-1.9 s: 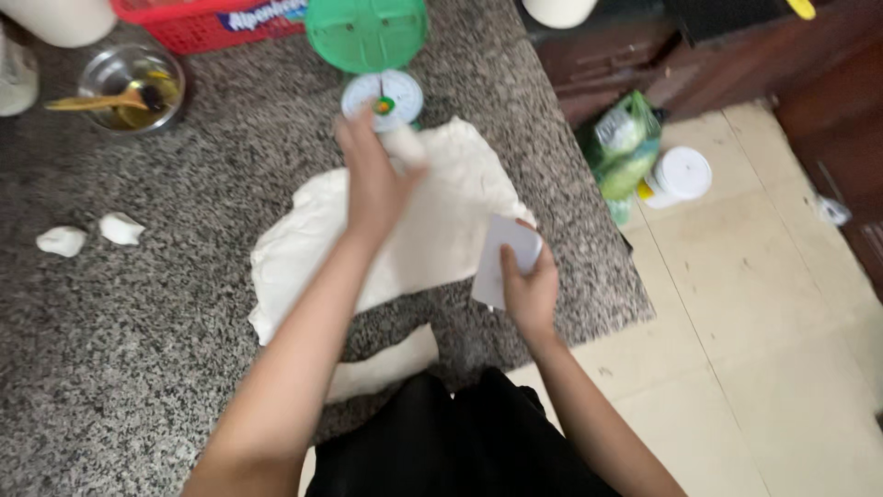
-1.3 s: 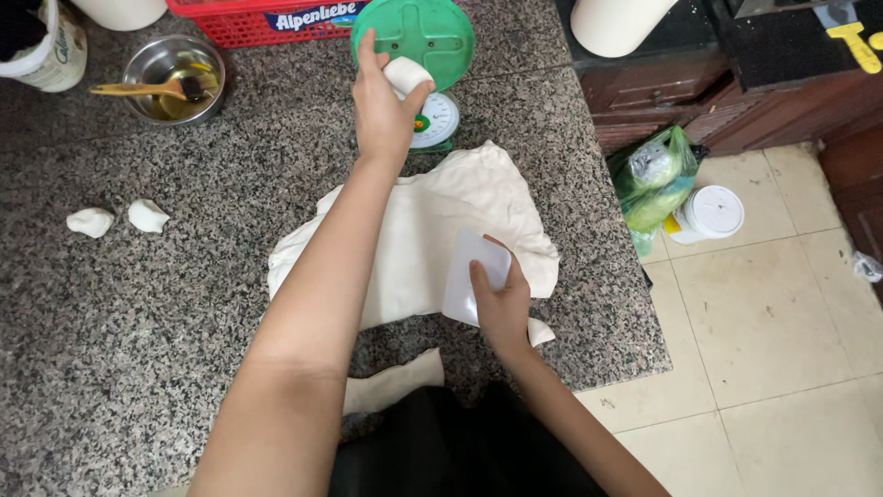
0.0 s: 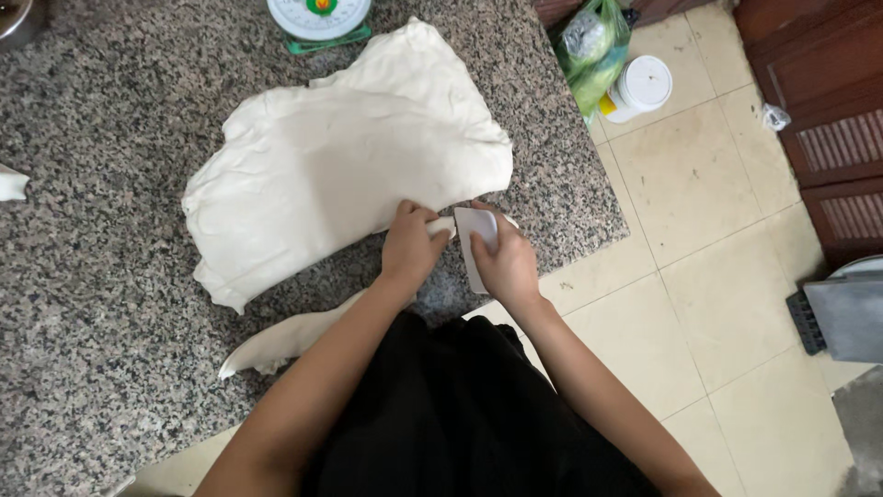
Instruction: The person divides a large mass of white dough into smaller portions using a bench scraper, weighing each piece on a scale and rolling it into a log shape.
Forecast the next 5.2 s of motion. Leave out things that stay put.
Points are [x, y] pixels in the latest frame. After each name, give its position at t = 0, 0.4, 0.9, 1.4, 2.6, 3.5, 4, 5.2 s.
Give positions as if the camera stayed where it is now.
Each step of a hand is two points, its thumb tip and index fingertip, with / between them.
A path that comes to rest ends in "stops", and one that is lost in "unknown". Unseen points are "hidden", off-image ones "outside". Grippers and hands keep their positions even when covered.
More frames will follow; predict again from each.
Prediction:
white plastic bench scraper: [475, 246] [462, 243] [463, 226] [431, 171] [453, 179] [451, 230] [439, 226] [385, 281]
long dough strip: [301, 335] [301, 335] [301, 335] [301, 335] [301, 335] [301, 335] [301, 335] [255, 324]
small dough piece: [440, 228] [441, 236] [413, 186] outside [356, 44] [438, 248] [437, 250] [65, 164]
left hand: [448, 236]/[435, 222] [449, 242]/[444, 227] [421, 196]/[415, 167] outside [372, 57]/[349, 29] [437, 263]/[435, 229] [445, 267]/[431, 244] [374, 310]/[350, 253]
right hand: [474, 235]/[478, 203] [462, 240]/[460, 211] [461, 211]/[465, 180] [426, 153]/[434, 120] [452, 163]/[461, 133] [451, 235]/[443, 209] [443, 231]/[449, 209] [385, 277]/[394, 247]

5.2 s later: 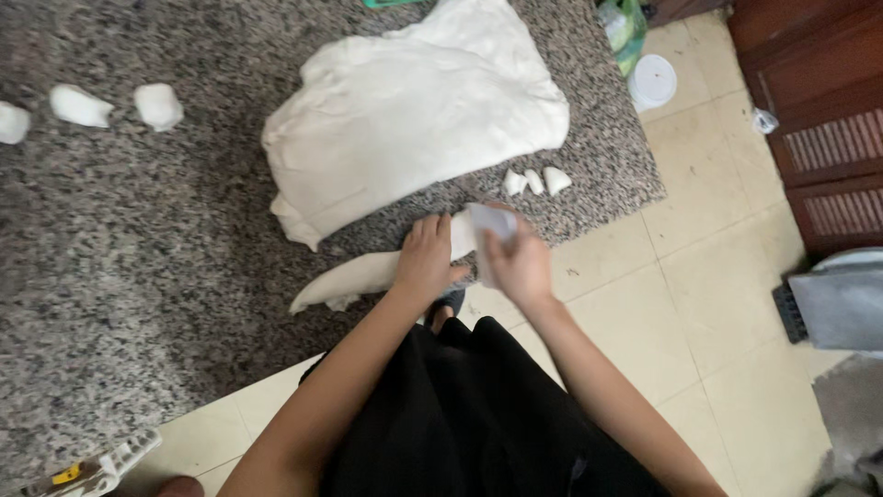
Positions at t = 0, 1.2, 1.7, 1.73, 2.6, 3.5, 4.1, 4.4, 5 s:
white plastic bench scraper: [490, 237] [566, 192] [572, 153] [571, 154] [543, 146] [542, 201] [522, 197] [508, 184] [479, 205]
long dough strip: [379, 271] [402, 268] stops
small dough piece: hidden [468, 232] outside outside outside [481, 209] [481, 216] [289, 165] [46, 182]
left hand: [468, 268]/[447, 214] [489, 243]/[500, 199] outside outside outside [511, 205]/[486, 192] [508, 214]/[491, 201] [328, 154]/[291, 157] [346, 216]/[323, 185]
right hand: [492, 234]/[498, 207] [569, 174]/[581, 151] [578, 138]/[584, 115] [576, 137]/[582, 114] [544, 127]/[546, 105] [539, 192]/[541, 167] [522, 194]/[522, 169] [504, 172]/[511, 143] [477, 192]/[487, 166]

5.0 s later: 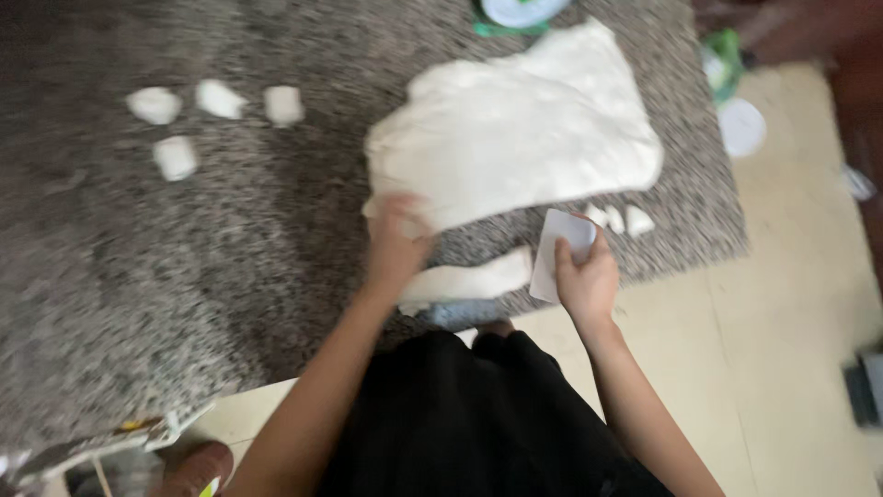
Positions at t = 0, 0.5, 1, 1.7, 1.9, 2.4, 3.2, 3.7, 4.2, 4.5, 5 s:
white plastic bench scraper: [560, 253] [520, 270] [522, 242] [651, 215] [653, 204] [630, 196] [649, 195] [566, 216] [541, 282] [481, 300] [464, 262]
long dough strip: [462, 282] [421, 293] [417, 293] [425, 299] [425, 299] [425, 299] [425, 299] [425, 299] [420, 279] [391, 277] [389, 285]
small dough piece: hidden hidden [497, 284] [539, 7] outside outside [536, 118] [164, 108] [236, 155] stops
left hand: [429, 239]/[414, 206] [502, 294]/[500, 259] [505, 305]/[502, 262] [610, 32]/outside outside outside [576, 142]/[567, 112] [205, 118]/[162, 143] [463, 311]/[455, 269] [458, 307]/[455, 275] [459, 304]/[461, 279]
right hand: [562, 241]/[575, 217] [519, 274]/[524, 247] [519, 249]/[538, 224] [659, 202]/[672, 180] [662, 186]/[670, 166] [634, 178]/[639, 158] [660, 181]/[668, 174] [574, 202]/[586, 189] [542, 265]/[563, 247] [481, 296]/[486, 264] [468, 266]/[470, 240]

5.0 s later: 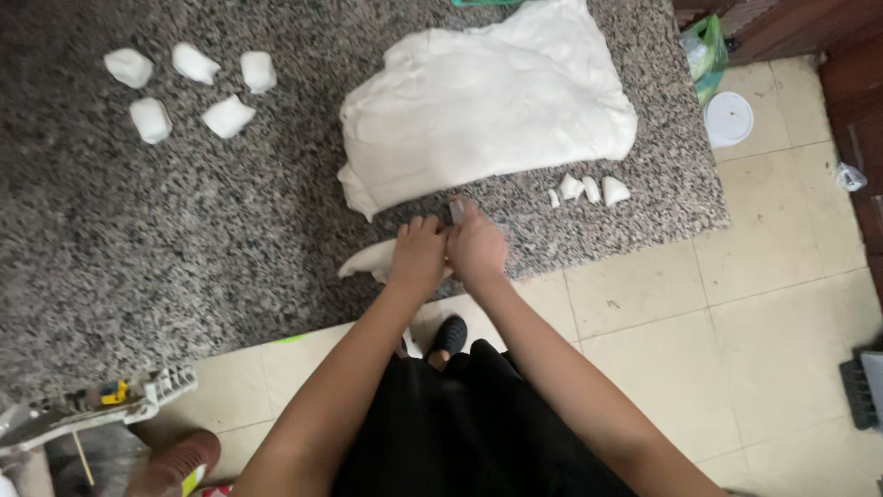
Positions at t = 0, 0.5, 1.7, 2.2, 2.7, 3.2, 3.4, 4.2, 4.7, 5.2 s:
white plastic bench scraper: [454, 214] [545, 221] [600, 126] [598, 141] [583, 199] [547, 186] [547, 203] [532, 209] [614, 237] [666, 241]
long dough strip: [382, 258] [393, 270] [393, 270] [393, 270] [393, 270] [393, 270] [393, 270] [432, 235] [457, 233] [488, 218]
small dough piece: hidden [482, 240] outside outside [517, 196] [515, 201] [510, 198] [297, 106] stops
left hand: [451, 258]/[452, 233] [478, 264]/[492, 214] outside outside [529, 192]/[505, 187] [523, 208]/[504, 199] [515, 204]/[501, 192] [411, 219]/[395, 190] [480, 240]/[467, 208] [535, 227]/[506, 188]
right hand: [458, 216]/[459, 192] [548, 204]/[565, 181] [605, 108]/[609, 86] [602, 122]/[609, 99] [581, 179]/[592, 157] [550, 194]/[548, 169] [548, 193]/[548, 170] [535, 191]/[553, 182] [626, 223]/[642, 217] [679, 225]/[691, 222]

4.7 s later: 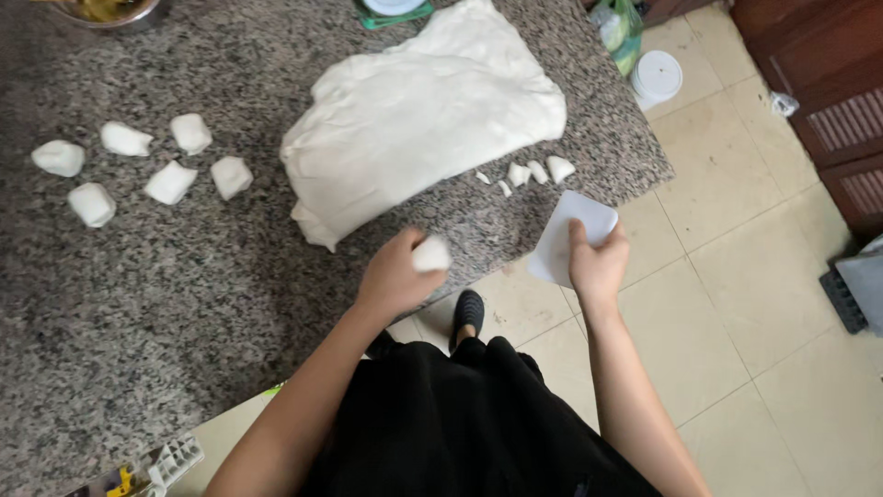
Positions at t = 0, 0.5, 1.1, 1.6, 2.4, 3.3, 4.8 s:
white plastic bench scraper: [570, 237] [620, 227] [633, 174] [618, 168] stops
long dough strip: [428, 255] [464, 230] [542, 193] [525, 196] [474, 256] [444, 265] [451, 248]
left hand: [440, 273]/[422, 242] [495, 241]/[459, 209] [578, 202]/[568, 162] [575, 191]/[531, 153] [525, 269]/[488, 232] [494, 269]/[448, 222] [482, 268]/[446, 216]
right hand: [576, 223]/[591, 213] [629, 211]/[640, 205] [635, 158]/[660, 140] [567, 180]/[571, 152] [498, 246]/[498, 230] [465, 229]/[460, 211] [496, 255]/[476, 208]

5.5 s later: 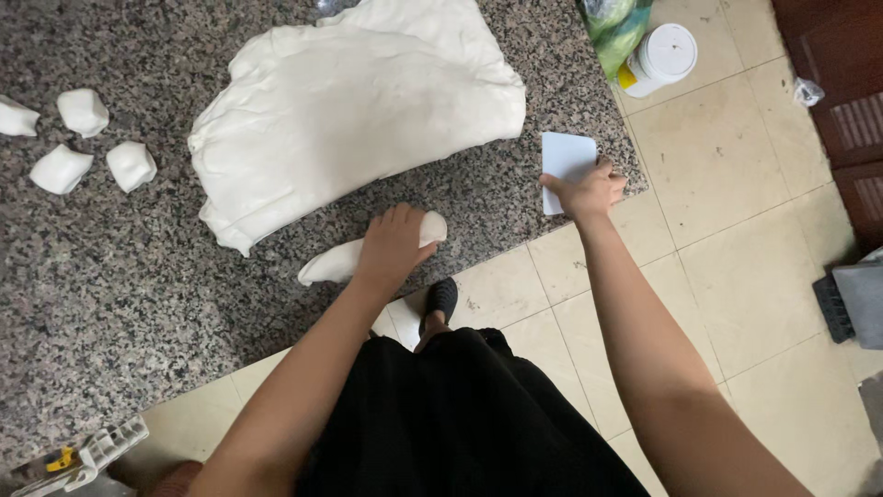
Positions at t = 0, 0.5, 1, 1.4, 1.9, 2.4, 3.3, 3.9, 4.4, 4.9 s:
white plastic bench scraper: [567, 168] [563, 194] [488, 214] [402, 222] [398, 201] [507, 208] [454, 113] [459, 130] [346, 165] [381, 223]
long dough strip: [370, 251] [372, 242] [369, 244] [343, 255] [331, 255] [376, 255] stops
small dough piece: hidden hidden hidden hidden [395, 227] [442, 182] outside outside [17, 202] outside
left hand: [436, 249]/[421, 215] [429, 239]/[399, 185] [420, 244]/[392, 191] [401, 234]/[392, 214] [401, 247]/[391, 218] [442, 201]/[441, 144] outside outside [53, 208]/outside [234, 267]/[224, 242]
right hand: [541, 182]/[611, 162] [538, 203]/[616, 197] [488, 211]/[508, 195] [408, 233]/[409, 198] [403, 217]/[407, 190] [510, 195]/[536, 182] [450, 101]/[460, 81] [457, 119]/[469, 103] [345, 149]/[360, 125] [382, 212]/[403, 196]

